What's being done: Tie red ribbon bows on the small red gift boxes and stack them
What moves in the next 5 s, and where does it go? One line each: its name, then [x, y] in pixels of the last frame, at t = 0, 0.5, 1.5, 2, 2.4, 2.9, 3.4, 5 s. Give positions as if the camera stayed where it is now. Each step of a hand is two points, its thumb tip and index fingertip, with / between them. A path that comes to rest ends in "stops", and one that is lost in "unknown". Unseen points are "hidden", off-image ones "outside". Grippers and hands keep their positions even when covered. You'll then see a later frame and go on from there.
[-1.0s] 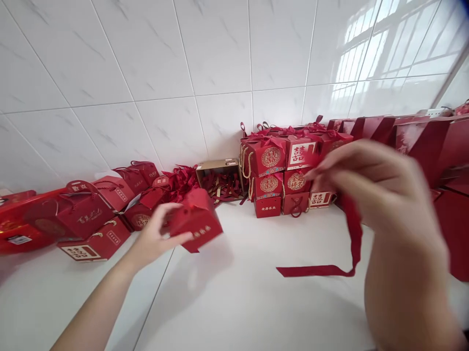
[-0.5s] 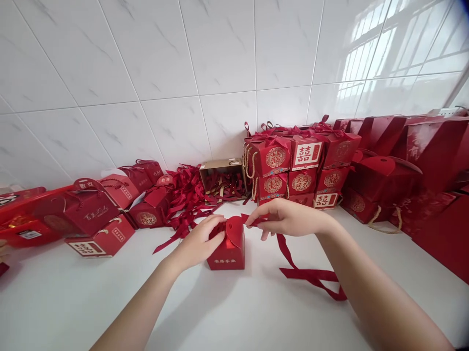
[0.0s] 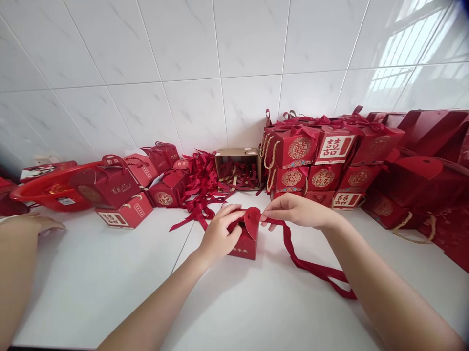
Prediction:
small red gift box: [244, 235] [246, 244] [244, 244] [248, 246] [256, 257] [259, 258] stops
red ribbon: [308, 265] [299, 265] [284, 276] [276, 264] [272, 258] [271, 256] [276, 239] [268, 241]
left hand: [237, 223]/[250, 214] [246, 230]/[255, 223] [241, 224]/[243, 215] [228, 210]/[231, 212] [236, 217]/[237, 219] [240, 220]/[237, 231] [227, 210]/[225, 216] [231, 258]/[233, 244]
right hand: [263, 216]/[261, 226] [258, 223]/[255, 233] [275, 190]/[271, 197] unknown

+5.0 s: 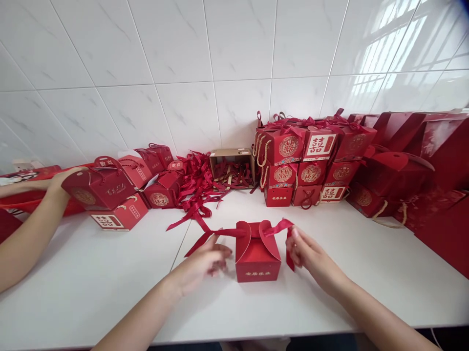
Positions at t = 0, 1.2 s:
red ribbon: [262, 232] [253, 236]
left hand: [229, 249]/[230, 238] [197, 174]/[194, 174]
right hand: [291, 231]/[285, 244] [308, 173]/[307, 181]

